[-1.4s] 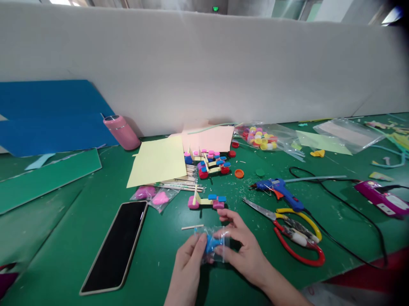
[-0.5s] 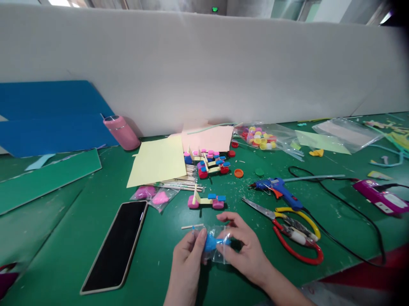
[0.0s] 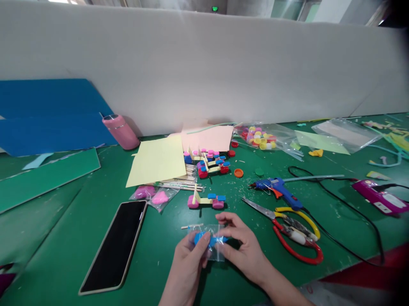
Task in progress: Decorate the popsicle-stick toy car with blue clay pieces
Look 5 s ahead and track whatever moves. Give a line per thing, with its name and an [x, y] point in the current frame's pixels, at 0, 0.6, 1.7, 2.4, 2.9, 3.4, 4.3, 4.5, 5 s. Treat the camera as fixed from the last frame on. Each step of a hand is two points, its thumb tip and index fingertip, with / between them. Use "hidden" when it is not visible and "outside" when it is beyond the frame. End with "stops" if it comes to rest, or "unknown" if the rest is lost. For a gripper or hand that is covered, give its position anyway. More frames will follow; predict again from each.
clear bag of blue clay: [208, 242] [178, 236] [205, 236] [178, 232] [159, 225] stops
small blue clay piece: [223, 240] [227, 226] [235, 232] [238, 229] [238, 230] hidden hidden hidden hidden
left hand: [210, 234]/[209, 244] [177, 228]/[179, 233] [191, 229]/[197, 223] [172, 225]/[172, 225] [155, 229]/[145, 213] [208, 214]/[224, 212] unknown
right hand: [219, 246]/[214, 242] [228, 226]/[223, 218] [219, 232]/[225, 241] [224, 226]/[222, 229] [226, 225]/[222, 228] [223, 249]/[211, 227] [219, 245]/[222, 191] [205, 262]/[211, 207] [223, 223]/[223, 191]

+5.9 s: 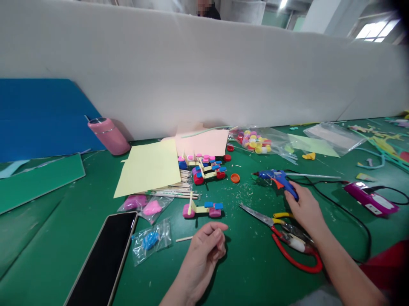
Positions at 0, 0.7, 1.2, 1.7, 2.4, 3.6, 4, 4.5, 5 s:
small blue clay piece: hidden [221, 245] [218, 247] [218, 243] hidden hidden [216, 233] [218, 229] [221, 229]
blue hot glue gun: [279, 178] [267, 170] stops
red and yellow scissors: [285, 232] [285, 232] [282, 224] [277, 212] stops
left hand: [221, 230]/[227, 231] [223, 232]/[227, 217] [223, 241]/[228, 225] [220, 229]/[228, 218] [203, 219]/[224, 208] [214, 227]/[214, 206] [214, 224]/[219, 215] [221, 228]/[224, 228] [222, 228]/[225, 228]
right hand: [287, 191]/[287, 183] [272, 184]/[272, 170] [278, 236]/[273, 219] [251, 232]/[248, 206] [195, 272]/[193, 225] [214, 247]/[209, 225] [218, 238]/[211, 228] [222, 233]/[212, 227] [222, 230]/[214, 226]

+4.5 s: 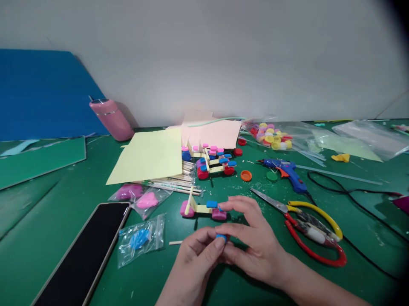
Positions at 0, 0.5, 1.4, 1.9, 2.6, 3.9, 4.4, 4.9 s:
small blue clay piece: [221, 238] [225, 239] [222, 235] [219, 237] [220, 235] [220, 242] [227, 244] [228, 244]
left hand: [226, 238]/[230, 237] [226, 237]/[231, 238] [221, 232]/[226, 239] [225, 237]/[226, 244] [225, 237]/[226, 239] [230, 243]/[234, 232] [228, 241]/[232, 251] [229, 243]/[234, 245]
right hand: [226, 243]/[213, 234] [227, 240]/[216, 233] [221, 245]/[213, 231] [220, 249]/[212, 230] [223, 249]/[214, 223] [222, 252]/[207, 240] stops

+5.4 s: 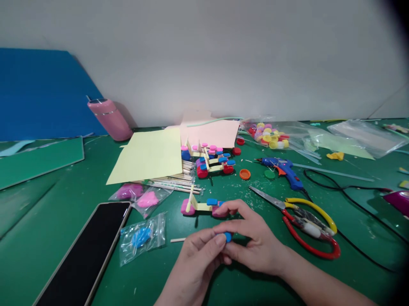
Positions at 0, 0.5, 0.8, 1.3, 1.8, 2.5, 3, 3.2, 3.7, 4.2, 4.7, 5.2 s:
left hand: [226, 235]/[230, 243] [220, 229]/[225, 241] [218, 226]/[227, 236] [219, 226]/[229, 228] [220, 227]/[229, 231] [225, 229]/[227, 233] [226, 236]/[229, 236] [225, 234]/[227, 236] [219, 228]/[225, 232] [224, 233]/[231, 239] stops
right hand: [224, 246]/[211, 232] [225, 243]/[216, 224] [228, 241]/[220, 227] [226, 247]/[218, 230] [224, 247]/[218, 230] [224, 241]/[218, 227] [224, 241]/[217, 230] [224, 241]/[218, 230] [224, 243]/[218, 232] [223, 248]/[217, 237] [224, 247]/[215, 232] [225, 249]/[218, 233]

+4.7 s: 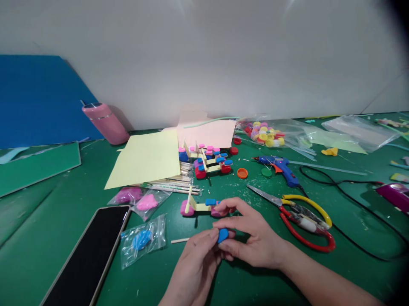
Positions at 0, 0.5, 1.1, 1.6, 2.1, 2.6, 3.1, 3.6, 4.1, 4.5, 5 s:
left hand: [222, 229]/[229, 233] [223, 232]/[230, 235] [228, 235]/[231, 235] [229, 235]/[231, 239] [229, 236]/[230, 245] [224, 234]/[230, 237] [223, 232]/[224, 241] [224, 232]/[228, 241] [225, 235]/[228, 242] [220, 229]/[226, 243] [220, 231]/[223, 243]
right hand: [223, 246]/[213, 232] [224, 248]/[217, 233] [223, 247]/[214, 237] [224, 246]/[213, 234] [224, 248]/[215, 236] [224, 248]/[216, 237] [224, 254]/[211, 233] [223, 255]/[212, 238] [223, 255]/[211, 238] [226, 250]/[213, 234] [223, 249]/[213, 228]

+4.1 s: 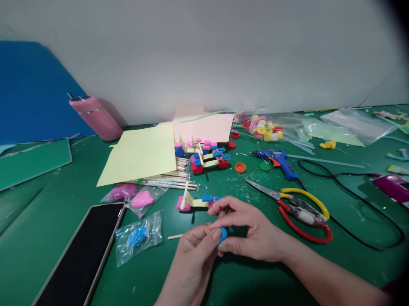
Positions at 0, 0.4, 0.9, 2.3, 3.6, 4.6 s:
small blue clay piece: [222, 235] [222, 232] [221, 230] [217, 228] [218, 229] [213, 223]
left hand: [222, 231]/[225, 238] [216, 225]/[222, 238] [217, 227]/[220, 239] [216, 222]/[229, 235] [217, 222]/[229, 236] [211, 218]/[222, 222]
right hand: [220, 251]/[207, 234] [223, 245]/[210, 230] [220, 244]/[210, 223] [222, 225]/[218, 223] [224, 228]/[212, 221] [220, 229]/[212, 227]

